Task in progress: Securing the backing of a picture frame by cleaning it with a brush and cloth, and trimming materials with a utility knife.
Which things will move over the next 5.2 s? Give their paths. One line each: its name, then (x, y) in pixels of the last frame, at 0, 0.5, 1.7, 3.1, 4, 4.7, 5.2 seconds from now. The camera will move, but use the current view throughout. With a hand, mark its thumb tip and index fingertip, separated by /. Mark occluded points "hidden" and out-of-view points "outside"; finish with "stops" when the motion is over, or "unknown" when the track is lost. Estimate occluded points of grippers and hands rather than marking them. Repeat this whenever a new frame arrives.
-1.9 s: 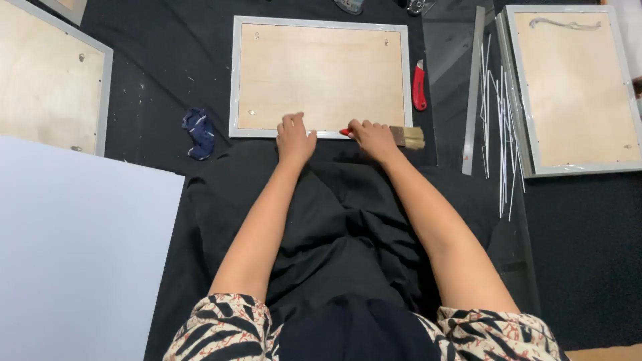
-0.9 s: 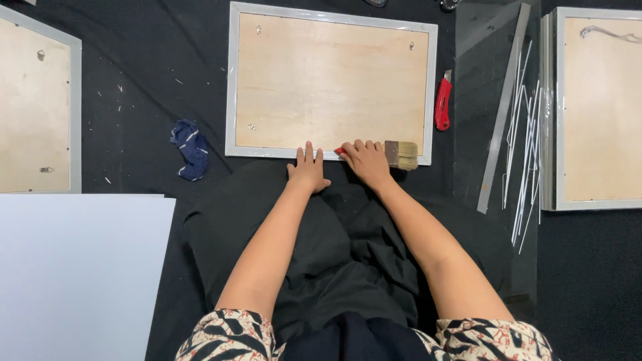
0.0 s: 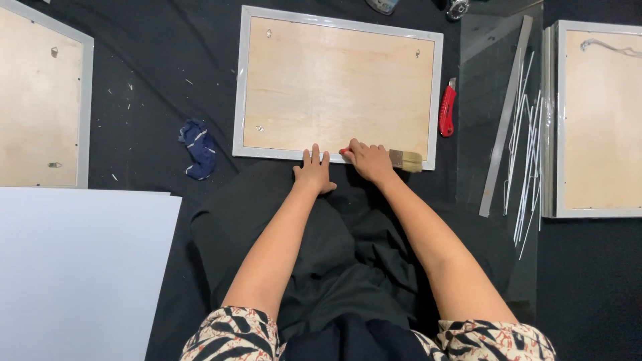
red-handled paintbrush: (391, 157) (388, 155) (318, 151) (390, 144) (457, 174) (454, 176) (450, 174)
left hand: (334, 186)/(325, 153) (334, 184)/(323, 153) (252, 161)/(256, 145) (256, 155)/(259, 139) (325, 183)/(327, 151) (322, 184)/(327, 153) (319, 182)/(327, 152)
right hand: (345, 152)/(354, 153) (341, 152)/(352, 152) (273, 147)/(281, 144) (345, 131)/(353, 130) (411, 161)/(418, 160) (410, 159)/(419, 162) (408, 155)/(416, 159)

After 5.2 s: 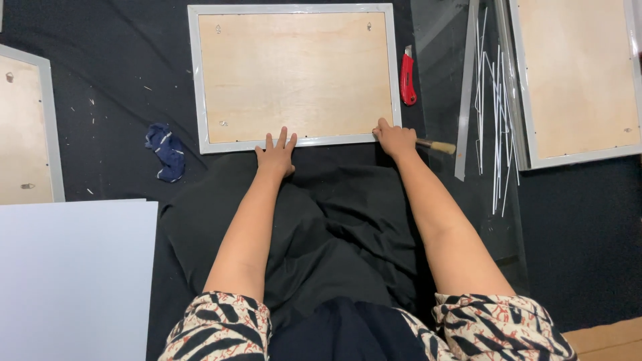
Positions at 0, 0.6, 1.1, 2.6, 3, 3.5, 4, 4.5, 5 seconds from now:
red-handled paintbrush: (418, 141) (423, 142) (417, 147) (403, 150) (417, 141) (411, 142) (416, 143) (389, 107) (391, 82)
left hand: (290, 167)/(294, 136) (290, 165)/(295, 134) (294, 161)/(296, 134) (298, 143)/(271, 116) (299, 144)/(272, 116) (299, 142)/(271, 115) (295, 134)/(271, 116) (286, 124)/(267, 108) (287, 125)/(268, 108)
right hand: (375, 128)/(384, 132) (377, 130)/(386, 131) (379, 118)/(386, 126) (404, 108)/(408, 116) (395, 106)/(400, 114) (399, 109)/(403, 115) (397, 109)/(403, 116) (391, 65)/(393, 71) (392, 40)/(393, 44)

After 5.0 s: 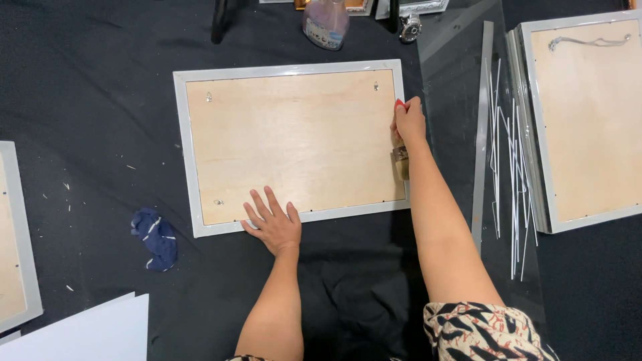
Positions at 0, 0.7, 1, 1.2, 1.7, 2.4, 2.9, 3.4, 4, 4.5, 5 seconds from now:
red-handled paintbrush: (400, 148) (397, 153) (401, 150) (417, 145) (428, 134) (436, 80) (424, 81) (366, 86) (349, 79) (338, 92) (309, 77)
right hand: (401, 105)/(402, 108) (407, 108)/(409, 110) (400, 108)/(406, 107) (395, 108)/(400, 108) (396, 103)/(404, 104) (385, 70)/(391, 72) (383, 74)/(390, 73) (316, 72)/(325, 77) (298, 77)/(309, 75) (306, 88)/(309, 80) (257, 79)/(267, 78)

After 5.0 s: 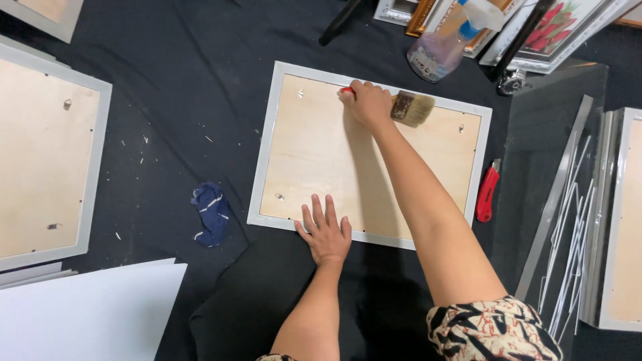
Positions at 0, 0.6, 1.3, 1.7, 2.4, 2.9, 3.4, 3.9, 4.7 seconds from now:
red-handled paintbrush: (394, 103) (364, 92) (360, 102) (354, 99) (338, 122) (326, 124) (320, 120) (337, 132) (329, 135)
right hand: (344, 91)/(352, 92) (318, 77)/(328, 78) (318, 83)/(325, 80) (325, 89)/(325, 82) (296, 106)/(301, 103) (289, 114)/(295, 114) (293, 117)/(294, 115) (298, 117)/(303, 118) (289, 123)/(296, 122)

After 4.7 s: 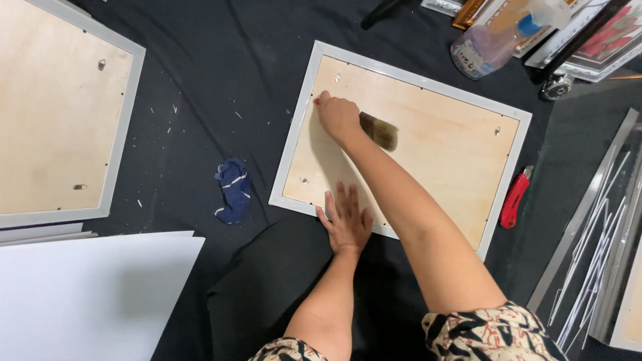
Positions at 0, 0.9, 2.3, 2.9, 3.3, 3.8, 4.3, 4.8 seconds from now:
red-handled paintbrush: (361, 122) (341, 151) (369, 175) (539, 260) (523, 253) (364, 266) (316, 250) (292, 245)
left hand: (366, 206)/(354, 185) (364, 210)/(351, 193) (366, 214)/(353, 197) (366, 215)/(355, 193) (364, 218)/(354, 196) (376, 189)/(366, 179) (275, 178)/(283, 170) (257, 162)/(268, 153)
right hand: (321, 105)/(328, 104) (298, 160)/(302, 154) (325, 174)/(327, 166) (551, 248)/(551, 242) (526, 249)/(527, 248) (363, 272)/(366, 267) (305, 262)/(311, 254) (286, 250)/(286, 242)

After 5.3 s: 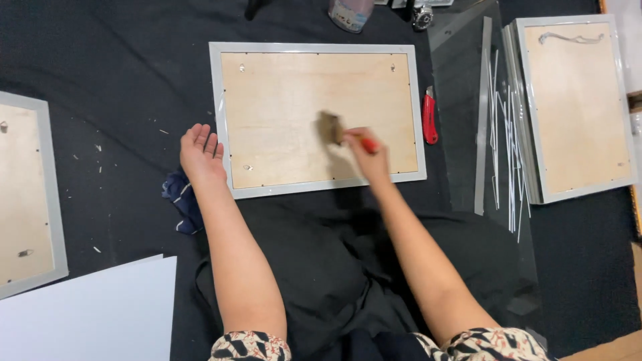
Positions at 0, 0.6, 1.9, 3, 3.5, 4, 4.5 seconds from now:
red-handled paintbrush: (345, 135) (415, 103) (388, 55) (238, 64) (249, 173) (295, 171) hidden
left hand: (189, 130)/(197, 124) (192, 124)/(201, 119) (200, 110)/(207, 106) (177, 110)/(185, 104) (175, 111)/(180, 105) (180, 119)/(184, 113) (195, 131)/(195, 127)
right hand: (346, 138)/(345, 133) (404, 110)/(407, 104) (374, 64)/(378, 60) (239, 83)/(235, 75) (255, 193)/(249, 188) (296, 183)/(292, 179) (401, 151)/(414, 155)

